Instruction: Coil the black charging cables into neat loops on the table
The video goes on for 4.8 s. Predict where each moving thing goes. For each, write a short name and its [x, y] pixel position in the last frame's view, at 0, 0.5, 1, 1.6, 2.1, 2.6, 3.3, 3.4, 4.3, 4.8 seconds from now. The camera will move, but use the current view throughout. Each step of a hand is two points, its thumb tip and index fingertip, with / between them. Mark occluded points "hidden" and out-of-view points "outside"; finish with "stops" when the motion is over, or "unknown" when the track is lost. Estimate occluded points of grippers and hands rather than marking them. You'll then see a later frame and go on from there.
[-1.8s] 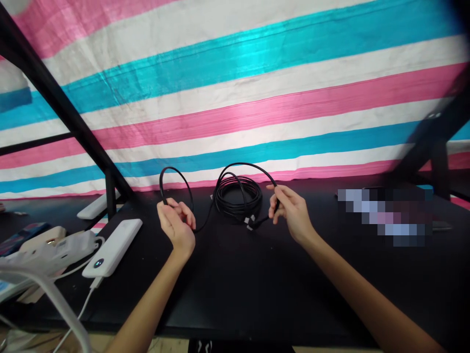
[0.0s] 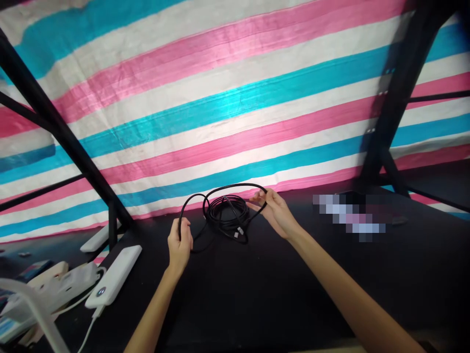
thick black cable with wide plugs: [209, 199] [226, 212] [250, 243] [243, 315] outside outside [209, 276] [209, 273] [225, 258] [230, 270]
left hand: [186, 221]/[189, 226] [191, 235]/[193, 235] [173, 287]/[181, 316] outside outside outside/[190, 352] [209, 277]/[184, 236] [207, 270]/[186, 234] [165, 239]/[151, 245] [147, 258]/[141, 259]
right hand: [268, 190]/[262, 198] [278, 184]/[275, 192] [325, 160]/[332, 170] [378, 201]/[356, 210] [418, 269]/[378, 243] unknown

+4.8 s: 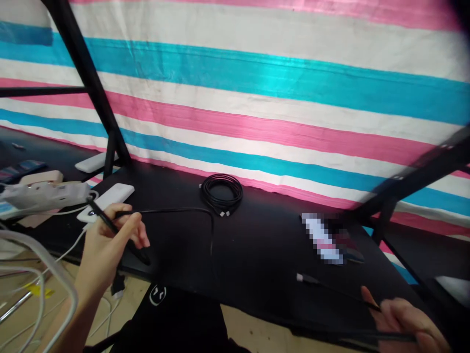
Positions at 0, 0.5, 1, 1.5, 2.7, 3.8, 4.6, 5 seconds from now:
thick black cable with wide plugs: [212, 250] [203, 301] [224, 315] [229, 239] [222, 240] [205, 253] [211, 264] [206, 274]
left hand: [143, 214]/[137, 212] [127, 294]/[148, 262] [137, 317]/[164, 304] [193, 281]/[211, 287] [134, 222]/[151, 227] [180, 244]/[155, 276] [192, 247]/[186, 248] [185, 239]/[163, 212]

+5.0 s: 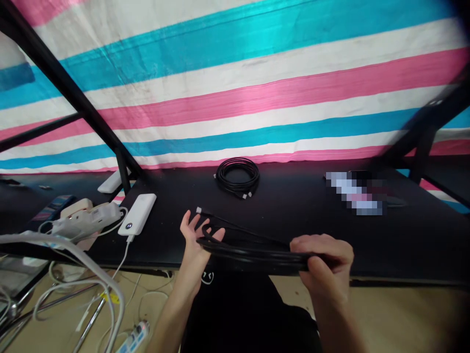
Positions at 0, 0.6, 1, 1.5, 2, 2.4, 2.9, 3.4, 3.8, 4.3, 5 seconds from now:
thick black cable with wide plugs: [253, 253] [254, 239] [253, 248] [249, 264] [248, 265] [240, 233] [236, 222] [240, 251] [252, 243] [243, 235] [235, 231]
left hand: [221, 227]/[192, 209] [233, 236]/[229, 247] [214, 228]/[226, 237] [224, 233]/[237, 241] [249, 255]/[246, 241] [203, 215]/[200, 216] [198, 214]/[201, 217] [202, 252]/[201, 261] [233, 229]/[232, 209] [223, 210]/[225, 205] [219, 207]/[231, 198]
right hand: [300, 257]/[291, 256] [286, 217]/[275, 221] [283, 229]/[273, 224] [276, 237]/[267, 243] [249, 240]/[248, 232] [259, 227]/[258, 235] [253, 253]/[244, 214] [272, 225]/[267, 246] [267, 223]/[266, 229] [259, 203]/[254, 198] [241, 205]/[236, 194]

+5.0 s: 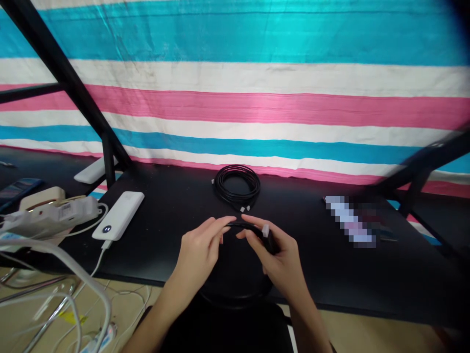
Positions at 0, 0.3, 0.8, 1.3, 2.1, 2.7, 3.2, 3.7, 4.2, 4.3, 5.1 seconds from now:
thick black cable with wide plugs: [236, 263] [237, 260] [262, 218] [242, 221] [237, 179] [239, 185] stops
left hand: [219, 228]/[234, 219] [226, 227]/[230, 225] [227, 237]/[225, 225] [222, 227]/[228, 232] [227, 180]/[220, 176] [214, 189]/[214, 189] [215, 201]/[215, 207] stops
right hand: [247, 232]/[242, 218] [247, 227]/[240, 219] [291, 208]/[295, 208] [270, 207]/[265, 200] [249, 183]/[248, 181] [271, 194]/[270, 193] [257, 206]/[257, 208] stops

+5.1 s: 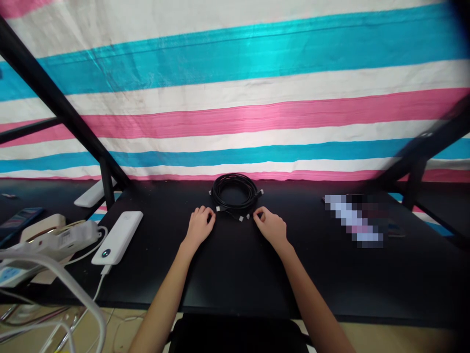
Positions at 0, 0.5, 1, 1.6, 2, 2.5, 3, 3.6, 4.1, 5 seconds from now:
thick black cable with wide plugs: [236, 194] [236, 194] [235, 195] [179, 200] [175, 198] [163, 190] [163, 191] [165, 198] [115, 192] [244, 228]
thin black coiled cable bundle: [234, 190] [234, 190] [234, 191] [180, 197] [176, 198] stops
left hand: [214, 214]/[213, 219] [212, 206]/[211, 201] [240, 212]/[237, 208] [180, 215]/[180, 213] [185, 210]/[183, 205] [166, 194]/[170, 197] [173, 198]/[172, 202] [172, 198]/[173, 202] [136, 190]/[143, 194] [258, 249]/[256, 235]
right hand: [255, 215]/[256, 216] [256, 215]/[255, 216] [256, 215]/[255, 217] [255, 215]/[255, 217] [255, 215]/[255, 217] [255, 214]/[255, 217] [255, 215]/[255, 217] [255, 215]/[255, 217] [255, 215]/[255, 217] [261, 205]/[244, 217]

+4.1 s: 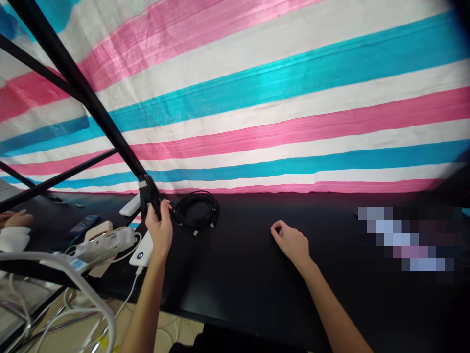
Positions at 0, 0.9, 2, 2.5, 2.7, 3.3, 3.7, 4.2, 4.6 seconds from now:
thick black cable with wide plugs: [151, 203] [260, 241] [256, 245] [322, 300] [307, 293] [252, 268] [253, 259] [251, 248] [252, 256]
left hand: [165, 202]/[170, 205] [273, 263]/[272, 249] [177, 269]/[192, 294] [142, 260]/[152, 289] [163, 259]/[176, 285] [201, 276]/[218, 281] [205, 273]/[220, 285] [256, 284]/[260, 285] [259, 278]/[248, 265]
right hand: [274, 229]/[274, 231] [276, 218]/[259, 230] [287, 213]/[281, 218] unknown

